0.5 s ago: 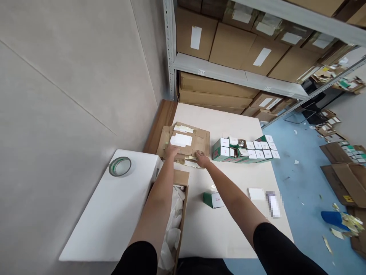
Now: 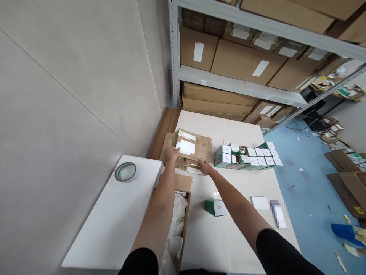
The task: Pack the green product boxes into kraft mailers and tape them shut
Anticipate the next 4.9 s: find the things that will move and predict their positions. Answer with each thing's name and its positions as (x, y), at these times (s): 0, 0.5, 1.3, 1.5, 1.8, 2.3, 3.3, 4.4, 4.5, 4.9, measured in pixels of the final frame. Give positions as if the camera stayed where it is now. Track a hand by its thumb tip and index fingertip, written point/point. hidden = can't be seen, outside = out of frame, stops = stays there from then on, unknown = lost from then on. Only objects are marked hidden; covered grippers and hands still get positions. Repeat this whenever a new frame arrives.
kraft mailer box with white label: (192, 147) (199, 144) (261, 211) (259, 220) (247, 234) (250, 240) (259, 248) (253, 244) stops
left hand: (180, 149)/(178, 147) (185, 145)/(181, 143) (242, 217)/(232, 198) (242, 225)/(232, 209) (235, 243)/(225, 227) (240, 247)/(229, 226) (250, 254)/(242, 240) (252, 256)/(238, 229) (251, 255)/(238, 228) (245, 253)/(236, 229)

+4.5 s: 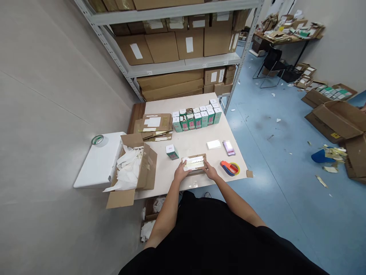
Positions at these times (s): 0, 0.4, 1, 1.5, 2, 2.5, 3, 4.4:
kraft mailer box with white label: (194, 164) (194, 166) (195, 162) (194, 162) (204, 167) (204, 167) (205, 166) (198, 167)
orange and blue tape dispenser: (229, 168) (229, 168) (236, 162) (236, 166) (224, 162) (205, 156) (218, 158) (197, 160)
left hand: (192, 170)/(186, 160) (190, 171)/(185, 161) (192, 166)/(186, 158) (189, 166)/(186, 158) (196, 170)/(195, 161) (198, 169)/(196, 162) (198, 169)/(196, 162) (192, 169)/(189, 160)
right hand: (202, 169)/(203, 161) (208, 163)/(210, 154) (228, 167)/(229, 167) (228, 172)/(231, 169) unknown

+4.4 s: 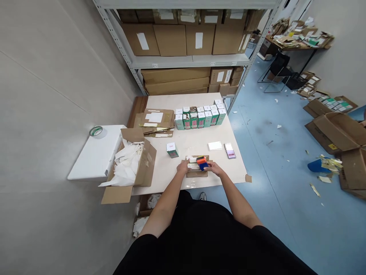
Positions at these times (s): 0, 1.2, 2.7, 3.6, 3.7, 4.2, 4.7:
orange and blue tape dispenser: (202, 163) (202, 163) (196, 160) (199, 161) (200, 161) (224, 160) (224, 161)
left hand: (191, 169)/(189, 159) (193, 159)/(193, 158) (185, 164)/(179, 159) (188, 172)/(192, 156) stops
right hand: (204, 169)/(201, 164) (202, 170)/(200, 165) (197, 160)/(202, 159) (198, 162)/(205, 161) (199, 162)/(206, 160) (223, 161)/(229, 160) (223, 162)/(229, 161)

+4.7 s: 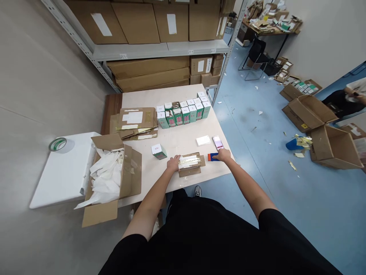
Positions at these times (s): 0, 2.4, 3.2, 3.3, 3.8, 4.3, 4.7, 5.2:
kraft mailer box with white label: (190, 164) (185, 154) (190, 153) (190, 153) (190, 156) (190, 156) (191, 163) (183, 171)
orange and blue tape dispenser: (214, 157) (218, 164) stops
left hand: (179, 172)/(182, 156) (173, 157)/(170, 154) (180, 170)/(175, 159) (175, 168)/(169, 157) (187, 161)/(186, 162) (185, 166)/(186, 163) (183, 173)/(187, 172) (176, 182)/(180, 180)
right hand: (213, 158)/(219, 156) (196, 152)/(197, 153) (201, 164)/(206, 155) (204, 162)/(212, 153) (199, 158)/(202, 150) (199, 164)/(200, 153) (200, 166)/(200, 153) (193, 164)/(191, 158)

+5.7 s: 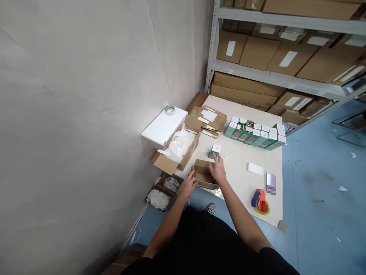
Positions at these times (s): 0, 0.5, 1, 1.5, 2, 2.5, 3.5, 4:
green product box with white top: (215, 150) (215, 150) (215, 150) (215, 150) (215, 150) (215, 150) (209, 148) (223, 151)
kraft mailer box with white label: (205, 175) (197, 175) (195, 175) (207, 174) (236, 174) (234, 176) stops
small piece of white packing paper: hidden (184, 141) (183, 139) (214, 158) (243, 179) (238, 173) (227, 165) (227, 165)
left hand: (196, 182)/(197, 183) (187, 183)/(189, 183) (185, 184)/(187, 184) (198, 183)/(199, 183) (227, 180)/(228, 180) (222, 174)/(225, 171) (205, 147)/(203, 141) (212, 147)/(211, 141)
right hand: (211, 164)/(213, 153) (188, 146)/(187, 138) (186, 140)/(186, 140) (215, 161)/(215, 161) (249, 182)/(250, 173) (239, 171)/(240, 165) (214, 150)/(214, 148) unknown

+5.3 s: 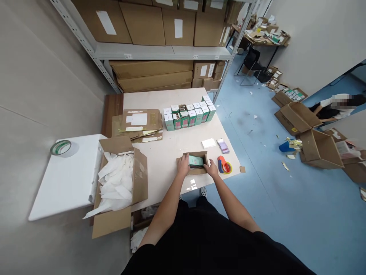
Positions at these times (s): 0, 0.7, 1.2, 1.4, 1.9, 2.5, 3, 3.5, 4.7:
green product box with white top: (196, 161) (196, 161) (199, 161) (200, 162) (199, 164) (170, 180) (162, 184) (165, 179) (179, 168)
kraft mailer box with white label: (196, 163) (198, 161) (201, 161) (201, 162) (200, 163) (171, 179) (161, 183) (163, 179) (185, 163)
crumpled wad of white packing paper: hidden hidden hidden hidden hidden hidden (126, 177) (124, 174) (185, 160)
left hand: (188, 166)/(188, 154) (190, 165)/(190, 154) (193, 169)/(190, 156) (194, 172)/(191, 161) (192, 173)/(194, 173) (170, 189)/(171, 188) (161, 196)/(163, 194) (162, 192)/(165, 190) (180, 174)/(182, 173)
right hand: (204, 164)/(209, 159) (210, 163)/(208, 164) (214, 161)/(211, 162) (214, 161)/(211, 162) (214, 161)/(213, 156) (173, 169)/(167, 160) (134, 179)/(127, 174) (129, 168)/(127, 169) (188, 165)/(186, 166)

